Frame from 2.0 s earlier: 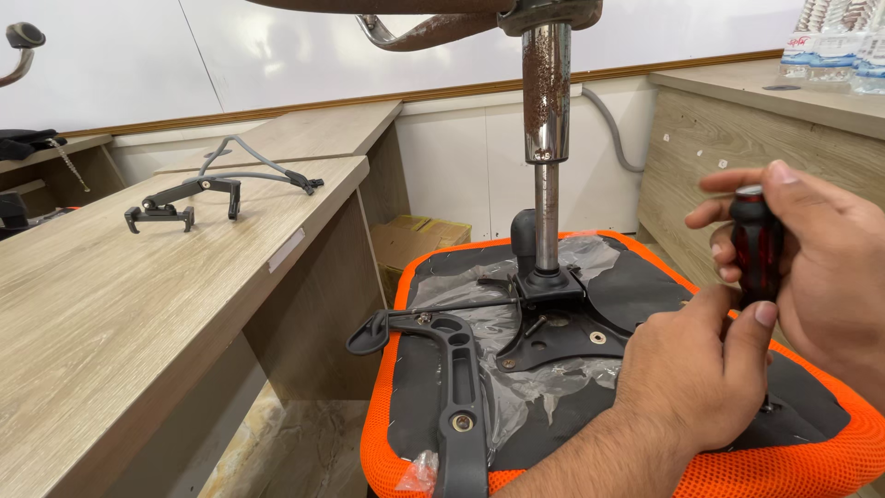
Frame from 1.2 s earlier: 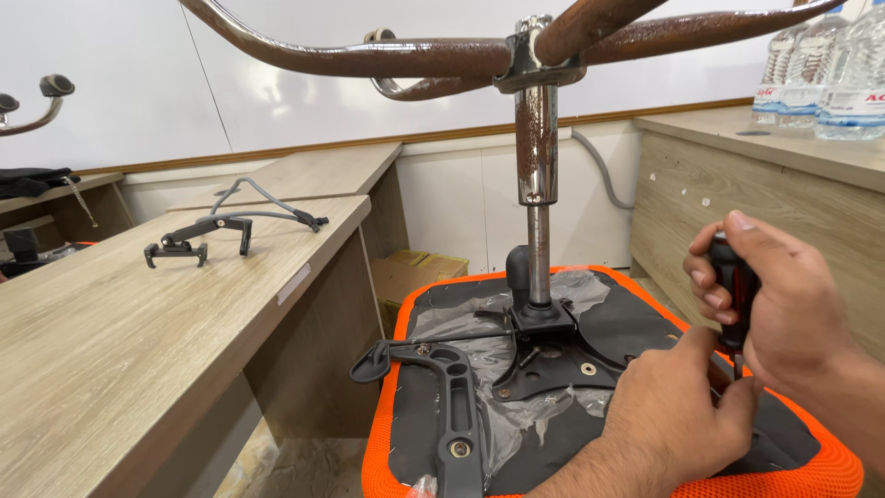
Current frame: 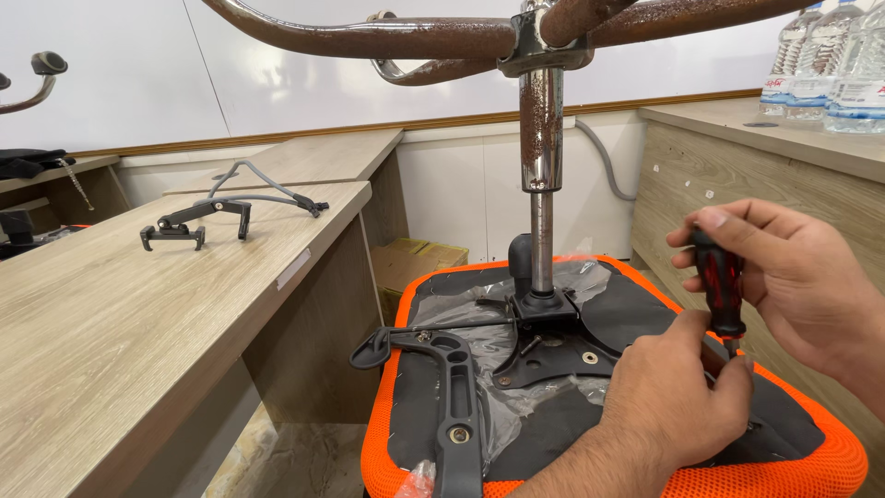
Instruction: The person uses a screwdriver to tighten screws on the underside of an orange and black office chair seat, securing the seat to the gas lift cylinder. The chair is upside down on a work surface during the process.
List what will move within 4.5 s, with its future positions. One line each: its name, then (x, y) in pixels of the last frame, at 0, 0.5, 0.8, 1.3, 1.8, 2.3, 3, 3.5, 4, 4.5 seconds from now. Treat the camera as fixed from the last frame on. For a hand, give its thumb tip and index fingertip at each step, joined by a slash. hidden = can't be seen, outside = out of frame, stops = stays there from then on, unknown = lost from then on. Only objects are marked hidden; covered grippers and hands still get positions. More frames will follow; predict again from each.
red and black screwdriver: (725, 307) (726, 310) (730, 309) (752, 312) (738, 311) (745, 301) (741, 300) (728, 303) (744, 305) (739, 304)
left hand: (742, 371)/(713, 340) (757, 391)/(729, 383) (759, 438)/(736, 409) (757, 444)/(734, 406) (756, 432)/(730, 407) (756, 424)/(739, 397) (749, 429)/(726, 396) (751, 432)/(734, 400) (762, 432)/(738, 401) (763, 428)/(741, 408)
right hand: (721, 216)/(696, 229) (706, 222)/(700, 229) (723, 221)/(714, 225) (727, 215)/(718, 232) (718, 226)/(705, 234) (760, 208)/(718, 222) (734, 220)/(724, 226) (706, 258)/(713, 240) (735, 242)/(728, 231) (725, 241)/(720, 226)

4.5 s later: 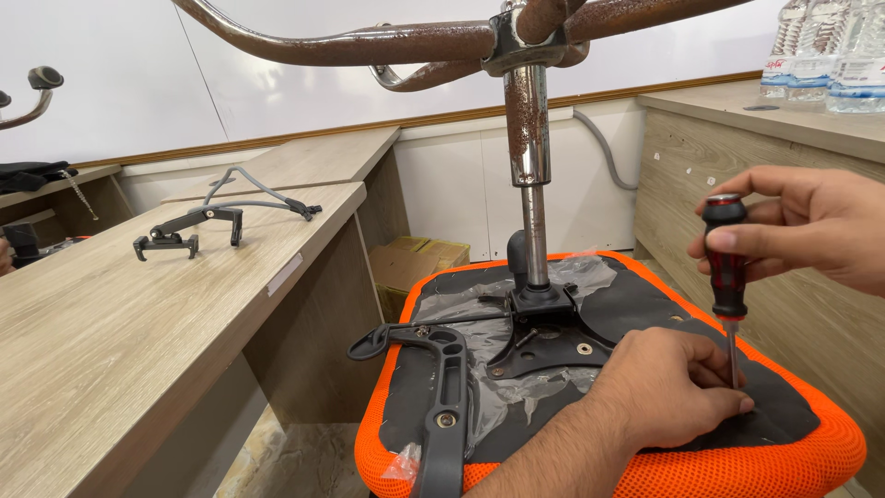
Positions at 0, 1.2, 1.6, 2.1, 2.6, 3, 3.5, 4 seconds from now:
left hand: (752, 411)/(732, 393) (755, 403)/(739, 393) (755, 382)/(738, 376) (753, 388)/(742, 387) (750, 390)/(741, 391) (746, 389)/(741, 391) (746, 396)/(740, 396) (749, 396)/(742, 389)
right hand: (712, 228)/(709, 213) (696, 244)/(704, 227) (698, 250)/(716, 226) (711, 247)/(723, 218) (705, 245)/(714, 216) (695, 248)/(696, 227) (707, 248)/(699, 237) (703, 245)/(713, 235)

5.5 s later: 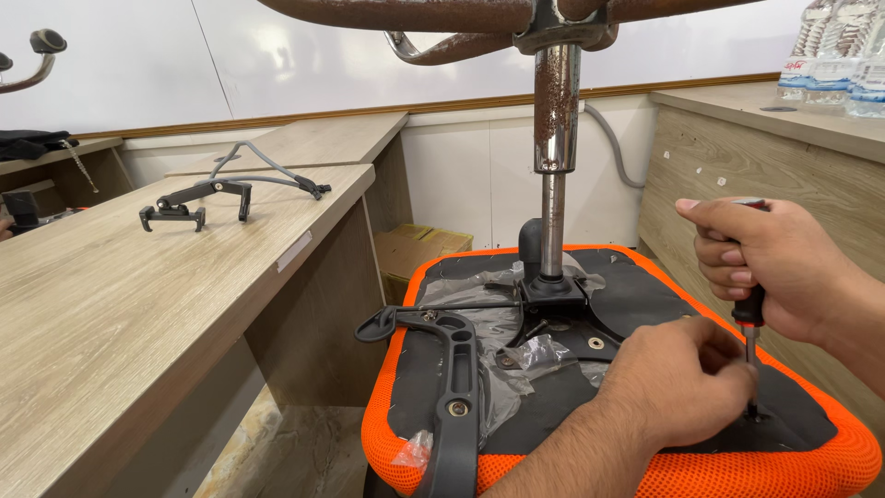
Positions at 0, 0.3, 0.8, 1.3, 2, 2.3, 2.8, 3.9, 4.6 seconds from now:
red and black screwdriver: (748, 304) (746, 301) (773, 297) (768, 254) (763, 264) (740, 271) (746, 274) (734, 274) (755, 276)
small black screw: (754, 414) (744, 406) (719, 392) (697, 421) stops
left hand: (742, 379)/(726, 363) (656, 286)/(649, 282) (582, 273)/(527, 245) (568, 275)/(543, 260) (578, 235)/(560, 258) (588, 241)/(561, 259) (624, 300)/(609, 276) (651, 350)/(654, 344) (666, 336)/(662, 324)
right hand: (688, 207)/(735, 236) (688, 202)/(730, 230) (742, 182)/(773, 218) (784, 164)/(799, 202) (768, 166)/(778, 206) (714, 184)/(741, 215) (732, 187)/(762, 220) (711, 195)/(748, 226) (738, 194)/(776, 230)

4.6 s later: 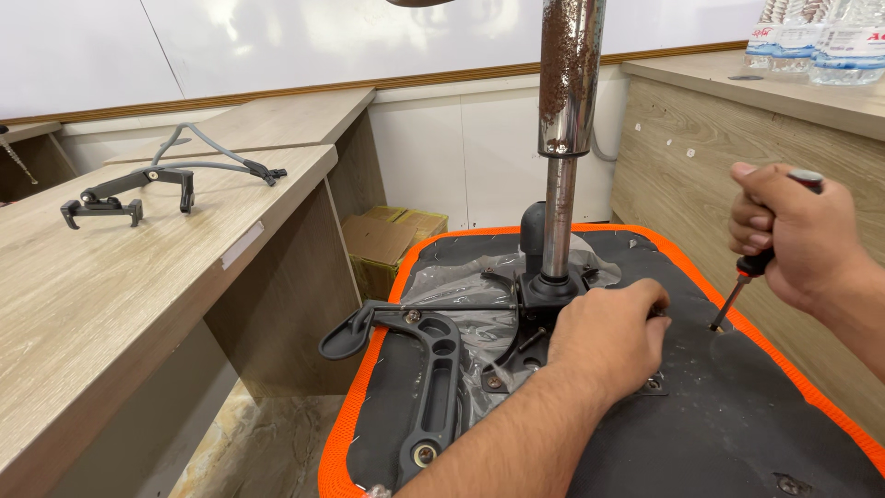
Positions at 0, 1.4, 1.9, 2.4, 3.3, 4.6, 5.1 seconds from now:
red and black screwdriver: (756, 257) (813, 247) (779, 234) (816, 223) (822, 265) (752, 229) (761, 230)
left hand: (666, 325)/(660, 311) (729, 325)/(718, 314) (723, 335)/(721, 316) (717, 330)/(730, 314) (713, 337)/(711, 319) (721, 327)/(709, 328) (720, 330)/(709, 325)
right hand: (738, 169)/(779, 207) (830, 128)/(854, 185) (836, 124)/(789, 159) outside/(850, 160) outside/(849, 222) (746, 172)/(781, 155) (754, 161)/(777, 150)

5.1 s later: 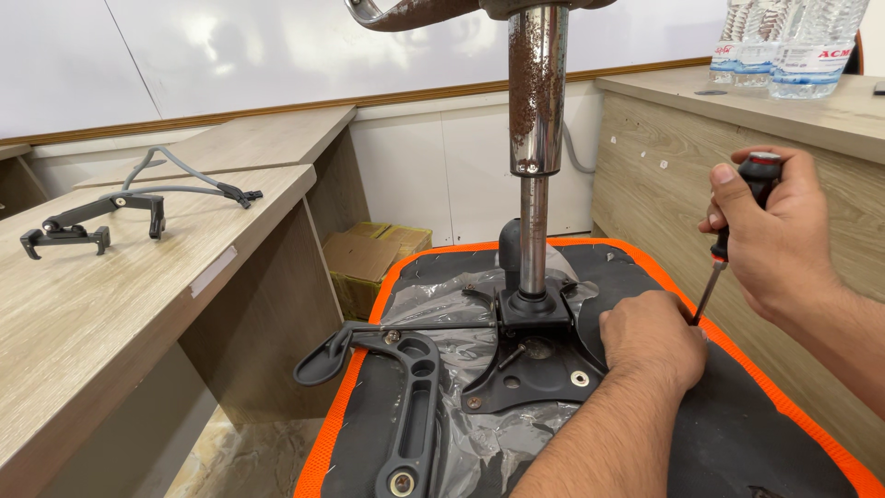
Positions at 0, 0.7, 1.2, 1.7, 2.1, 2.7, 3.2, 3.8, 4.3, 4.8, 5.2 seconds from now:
red and black screwdriver: (727, 239) (714, 253) (723, 252) (734, 240) (724, 243) (707, 240) (697, 235) (711, 238) (709, 238) (719, 240) (723, 248)
right hand: (718, 173)/(738, 163) (723, 188)/(723, 194) (734, 183)/(737, 187) (744, 171)/(747, 173) (731, 170)/(738, 174) (694, 179)/(705, 174) (669, 205)/(711, 177) (699, 206)/(723, 192) (697, 223)/(694, 221) (698, 236)/(689, 230) (686, 260)/(709, 265)

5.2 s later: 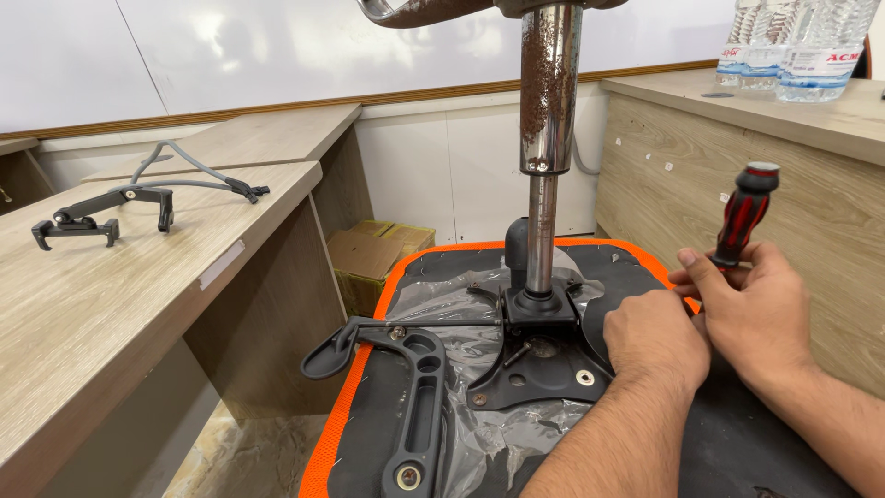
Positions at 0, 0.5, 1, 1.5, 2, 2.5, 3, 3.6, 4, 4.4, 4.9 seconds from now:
red and black screwdriver: (732, 246) (720, 243) (721, 243) (727, 240) (716, 236) (722, 238) (718, 235) (708, 235) stops
left hand: (704, 319)/(676, 333) (698, 334)/(686, 328) (700, 334)/(690, 328) (695, 336)/(692, 330) (705, 336)/(687, 336) (712, 332)/(694, 334) (700, 341)/(690, 335) stops
right hand: (694, 258)/(717, 263) (693, 269)/(708, 266) (703, 255)/(688, 241) (707, 246)/(693, 242) (688, 253)/(704, 247) (694, 225)/(714, 217) (708, 213)/(702, 209) (696, 233)/(697, 224) (701, 227)/(689, 236) (703, 227)/(694, 224) (696, 239)/(708, 230)

